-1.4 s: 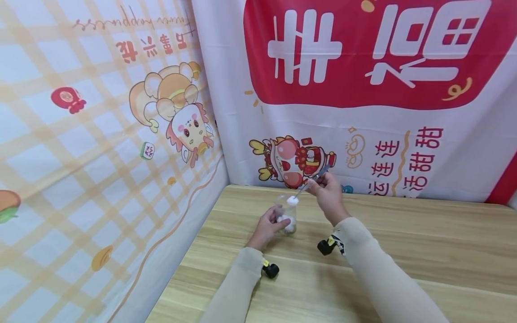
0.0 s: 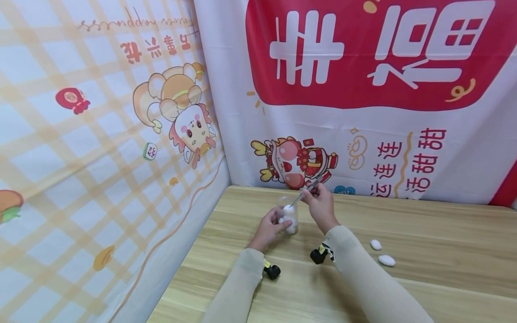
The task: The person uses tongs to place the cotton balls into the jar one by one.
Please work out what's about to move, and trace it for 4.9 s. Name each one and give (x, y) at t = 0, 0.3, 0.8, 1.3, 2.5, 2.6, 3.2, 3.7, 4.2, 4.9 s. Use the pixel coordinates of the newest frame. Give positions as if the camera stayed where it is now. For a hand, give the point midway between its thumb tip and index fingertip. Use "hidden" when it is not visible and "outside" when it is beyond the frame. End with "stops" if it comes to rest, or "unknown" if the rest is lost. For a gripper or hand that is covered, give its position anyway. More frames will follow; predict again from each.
metal tweezers: (309, 189) (308, 190) (315, 190) (328, 199) (357, 207) (359, 208) (373, 216) (378, 218) (377, 223) (383, 228)
right hand: (301, 188) (301, 189) (310, 186) (325, 193) (352, 203) (353, 204) (366, 211) (372, 213) (372, 218) (377, 223)

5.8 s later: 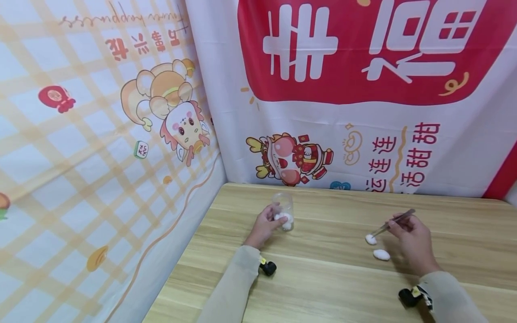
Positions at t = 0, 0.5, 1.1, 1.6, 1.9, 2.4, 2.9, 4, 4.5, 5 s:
metal tweezers: (393, 223) (390, 224) (392, 222) (396, 219) (397, 215) (391, 206) (381, 195) (353, 185) (341, 182) (330, 182)
white cotton ball: (371, 239) (372, 240) (373, 238) (374, 236) (374, 231) (368, 221) (358, 211) (333, 200) (320, 198) (310, 199)
right hand: (385, 219) (383, 220) (385, 218) (389, 216) (389, 212) (385, 203) (374, 193) (348, 181) (335, 178) (324, 179)

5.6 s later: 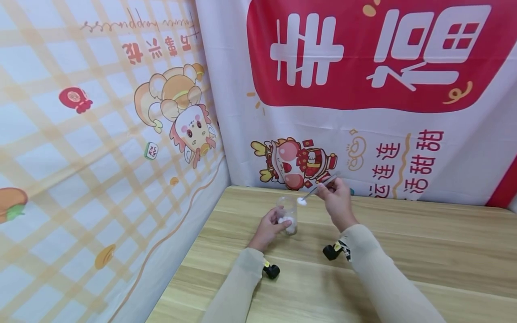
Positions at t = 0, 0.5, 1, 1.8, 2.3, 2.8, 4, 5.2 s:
metal tweezers: (322, 186) (314, 185) (310, 186) (310, 189) (314, 189) (314, 189) (344, 199) (359, 210)
white cotton ball: (302, 201) (295, 200) (290, 201) (291, 204) (293, 202) (292, 205) hidden hidden
right hand: (316, 182) (310, 181) (305, 182) (305, 185) (309, 184) (310, 184) (338, 194) (352, 204)

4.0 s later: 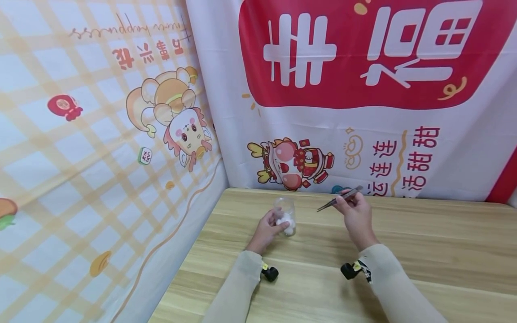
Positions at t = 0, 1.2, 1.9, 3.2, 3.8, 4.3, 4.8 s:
metal tweezers: (340, 198) (356, 209) (367, 217) (391, 230) (400, 233) (404, 237) (403, 238)
right hand: (334, 194) (349, 204) (361, 212) (384, 224) (391, 229) (396, 232) (395, 232)

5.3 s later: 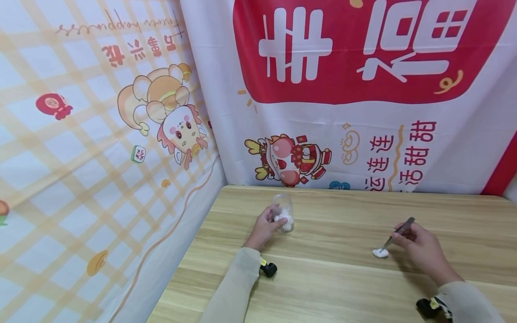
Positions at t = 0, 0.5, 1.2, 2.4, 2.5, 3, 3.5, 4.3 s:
metal tweezers: (397, 234) (401, 230) (403, 219) (393, 197) (389, 194) (372, 185) (356, 177) (336, 172)
white oval cotton ball: (380, 253) (382, 249) (383, 237) (369, 214) (366, 211) (349, 202) (333, 194) (313, 190)
right hand: (389, 231) (391, 227) (394, 215) (384, 195) (381, 192) (364, 183) (349, 175) (328, 169)

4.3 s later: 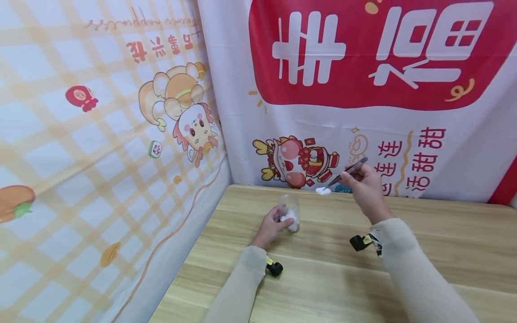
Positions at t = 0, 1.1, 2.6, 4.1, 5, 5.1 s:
metal tweezers: (346, 173) (323, 180) (315, 186) (350, 194) (373, 208) (374, 208)
white oval cotton ball: (323, 190) (303, 196) (294, 201) hidden hidden hidden
right hand: (339, 170) (318, 176) (308, 183) (345, 188) (367, 200) (368, 200)

